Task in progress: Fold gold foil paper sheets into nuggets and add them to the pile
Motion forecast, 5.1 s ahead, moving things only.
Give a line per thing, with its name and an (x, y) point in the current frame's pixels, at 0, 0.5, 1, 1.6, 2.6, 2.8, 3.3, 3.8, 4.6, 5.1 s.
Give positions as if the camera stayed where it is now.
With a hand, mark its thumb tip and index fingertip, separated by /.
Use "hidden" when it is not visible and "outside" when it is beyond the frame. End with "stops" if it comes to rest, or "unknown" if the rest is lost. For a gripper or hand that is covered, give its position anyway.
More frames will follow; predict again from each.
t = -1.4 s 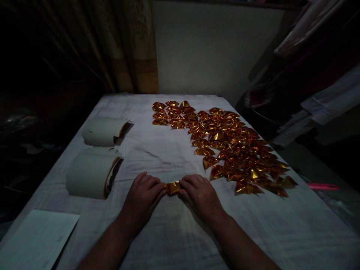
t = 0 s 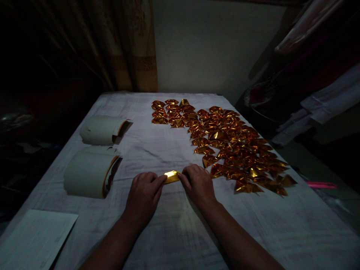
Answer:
gold foil paper sheet: (172, 177) (171, 176) (171, 181) (171, 185) (170, 178) (170, 178) (166, 179) (175, 177) (167, 179) (170, 178)
left hand: (161, 184)/(166, 177) (163, 185)/(168, 176) (158, 183)/(160, 185) (161, 186)/(161, 188) (159, 182)/(156, 187) (158, 182)/(156, 183) (157, 181)/(157, 179) (177, 200)/(177, 177) (161, 202)/(163, 181) (165, 181)/(166, 174)
right hand: (181, 173)/(183, 176) (181, 172)/(184, 176) (184, 181)/(182, 181) (182, 182)/(180, 183) (182, 176)/(183, 180) (183, 175)/(183, 178) (168, 197)/(165, 176) (176, 192)/(175, 173) (169, 194)/(166, 174) (178, 191)/(179, 172)

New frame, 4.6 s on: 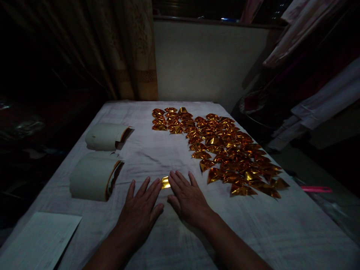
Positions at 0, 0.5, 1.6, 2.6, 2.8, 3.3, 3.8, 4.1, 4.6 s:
gold foil paper sheet: (166, 183) (169, 181) (165, 192) (169, 184) stops
left hand: (160, 205)/(162, 184) (165, 185)/(165, 178) (153, 188)/(165, 186) (163, 193)/(166, 184) (162, 195)/(165, 187) (165, 196)/(166, 185) stops
right hand: (168, 197)/(166, 178) (177, 195)/(177, 176) (186, 191)/(176, 181) (173, 202)/(169, 201) (174, 199)/(171, 199) (173, 193)/(172, 195) (173, 192)/(172, 195) (172, 193)/(173, 193) (175, 190)/(175, 190)

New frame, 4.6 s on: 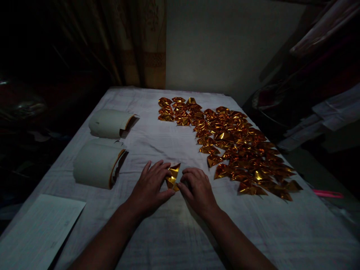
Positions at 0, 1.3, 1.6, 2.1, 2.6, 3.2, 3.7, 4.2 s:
left hand: (171, 190)/(172, 178) (159, 179)/(171, 170) (159, 178)/(173, 171) (160, 174)/(170, 170) (170, 184)/(171, 187) (174, 189)/(178, 187) (175, 192)/(183, 185) (175, 191)/(181, 185)
right hand: (180, 183)/(181, 183) (188, 177)/(184, 163) (187, 175)/(180, 161) (183, 175)/(181, 175) (183, 186)/(177, 183) (182, 180)/(181, 181) (181, 179)/(181, 180) (187, 176)/(182, 174)

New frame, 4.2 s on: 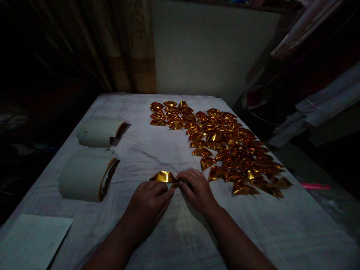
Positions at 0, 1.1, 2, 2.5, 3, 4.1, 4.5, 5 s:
right hand: (181, 181)/(176, 179) (179, 184)/(173, 180) (176, 187)/(173, 180) (176, 186)/(173, 179) (179, 182)/(173, 178) (182, 192)/(175, 182) stops

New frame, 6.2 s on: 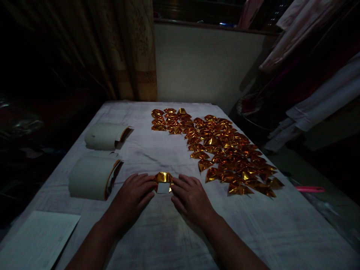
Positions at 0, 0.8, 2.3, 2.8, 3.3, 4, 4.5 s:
left hand: (151, 193)/(158, 186) (155, 185)/(157, 183) (153, 179)/(150, 183) (151, 182)/(159, 176) (153, 184)/(158, 174) (157, 180)/(155, 186) (153, 181)/(151, 181)
right hand: (173, 196)/(168, 187) (172, 186)/(167, 181) (174, 177)/(171, 177) (162, 188)/(158, 175) (167, 189)/(166, 173) (174, 180)/(170, 180) (173, 180)/(171, 170)

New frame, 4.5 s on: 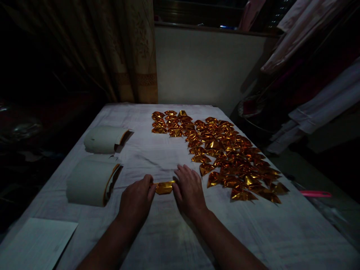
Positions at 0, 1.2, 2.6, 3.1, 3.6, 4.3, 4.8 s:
gold foil paper sheet: (164, 187) (164, 188) (170, 186) (165, 187) (159, 189) (162, 186) (160, 166)
left hand: (153, 186)/(151, 186) (154, 208)/(158, 192) (169, 201)/(169, 184) (158, 204)/(159, 186) (158, 199)/(161, 188) (154, 190)/(154, 188) (152, 167)/(151, 170)
right hand: (174, 185)/(172, 174) (168, 202)/(171, 180) (171, 204)/(171, 183) (171, 204)/(171, 184) (164, 199)/(163, 181) (170, 191)/(168, 182) (169, 166)/(168, 167)

